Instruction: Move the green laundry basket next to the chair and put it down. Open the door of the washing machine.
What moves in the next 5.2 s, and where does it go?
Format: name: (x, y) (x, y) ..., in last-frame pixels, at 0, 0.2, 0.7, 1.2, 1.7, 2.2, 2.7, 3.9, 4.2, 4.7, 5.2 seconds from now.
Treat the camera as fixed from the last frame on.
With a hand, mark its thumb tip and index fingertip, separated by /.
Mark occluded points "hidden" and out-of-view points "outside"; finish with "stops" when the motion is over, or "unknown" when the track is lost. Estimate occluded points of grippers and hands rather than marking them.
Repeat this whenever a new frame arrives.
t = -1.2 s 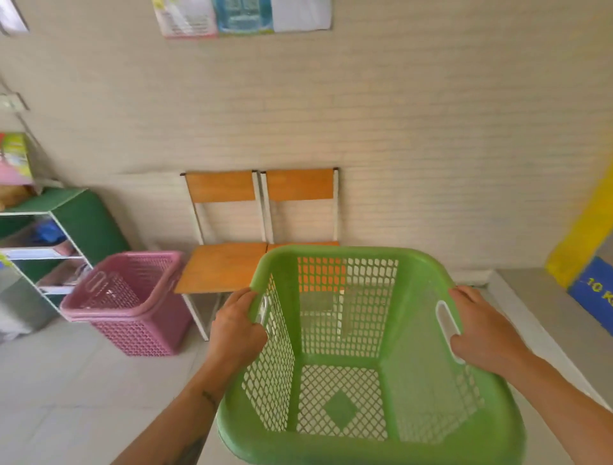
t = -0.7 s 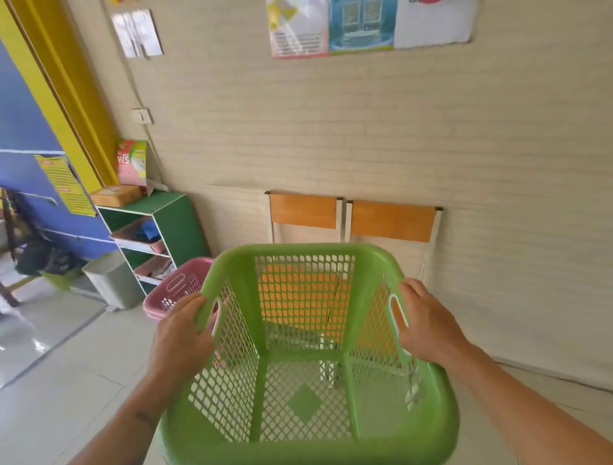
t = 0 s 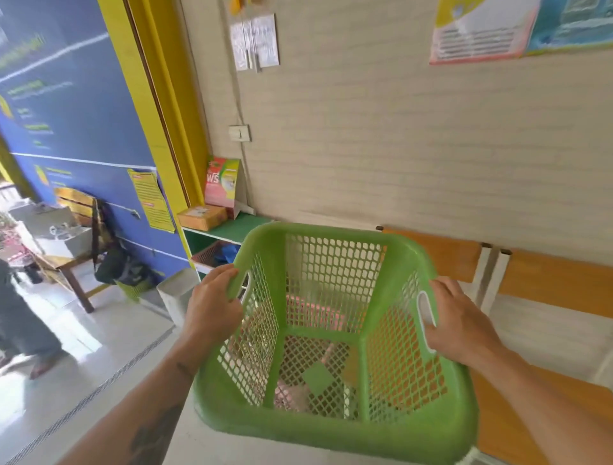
green laundry basket: (332, 340) (313, 294) (287, 262) (279, 281) (281, 321) (287, 306) (287, 306) hidden hidden hidden hidden
left hand: (232, 299)/(238, 268) (241, 258)/(245, 236) (239, 239)/(246, 225) (246, 265)/(255, 255) (244, 309)/(260, 300) (272, 286)/(284, 284) (360, 280)/(372, 288) outside unknown
right hand: (431, 323)/(429, 284) (391, 289)/(395, 262) (348, 266)/(354, 244) (327, 295)/(337, 274) (314, 350)/(329, 325) (323, 308)/(337, 303) (407, 336)/(425, 331) unknown

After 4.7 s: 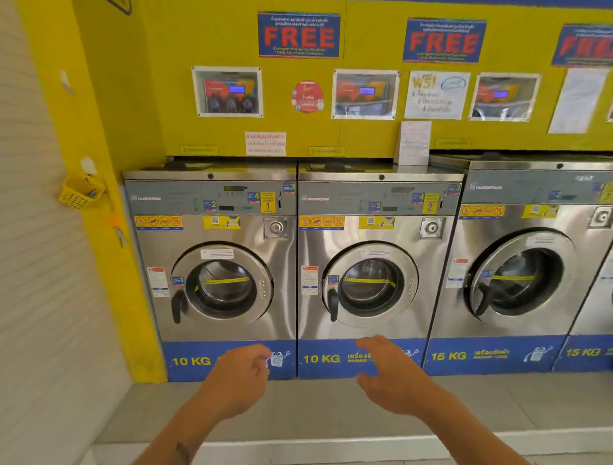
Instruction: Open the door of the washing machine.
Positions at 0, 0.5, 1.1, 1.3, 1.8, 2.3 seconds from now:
round washing machine door: (370, 283) (370, 283) (370, 283) (371, 284) (377, 299) (420, 318)
left hand: (264, 362)/(272, 354) (312, 287)/(315, 272) (345, 271)/(341, 252) (347, 274)/(343, 254) (353, 276)/(362, 271) (415, 267)/(435, 260)
right hand: (357, 372)/(356, 340) (354, 295)/(357, 275) (366, 263)/(359, 243) (366, 266)/(359, 244) (380, 261)/(373, 257) (423, 295)/(430, 272)

